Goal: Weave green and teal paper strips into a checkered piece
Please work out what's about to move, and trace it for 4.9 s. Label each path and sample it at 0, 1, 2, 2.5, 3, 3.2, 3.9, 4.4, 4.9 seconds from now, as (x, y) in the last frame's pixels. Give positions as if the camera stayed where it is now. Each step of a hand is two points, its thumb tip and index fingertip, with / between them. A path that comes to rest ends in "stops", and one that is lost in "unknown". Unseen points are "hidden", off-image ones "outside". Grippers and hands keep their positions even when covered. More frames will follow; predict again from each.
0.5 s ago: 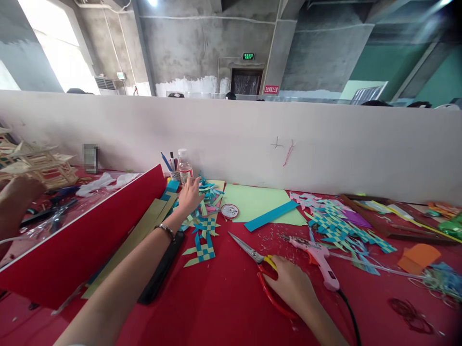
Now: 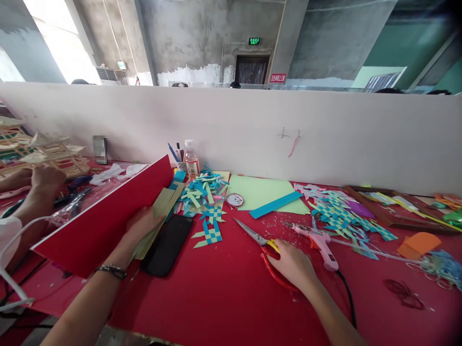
scissors with red and yellow handles: (264, 243) (265, 243) (259, 218) (262, 227) stops
long light green paper strip: (162, 208) hidden (195, 202) (263, 308) (244, 305) (238, 307) (246, 301) (246, 323) (220, 316)
right hand: (269, 252)/(273, 246) (268, 252)/(274, 247) (262, 226)/(260, 222) (237, 318)/(229, 315) (259, 299)/(258, 312) (278, 298)/(279, 313) (229, 309)/(227, 308) (263, 322)/(246, 327) (236, 332)/(225, 333)

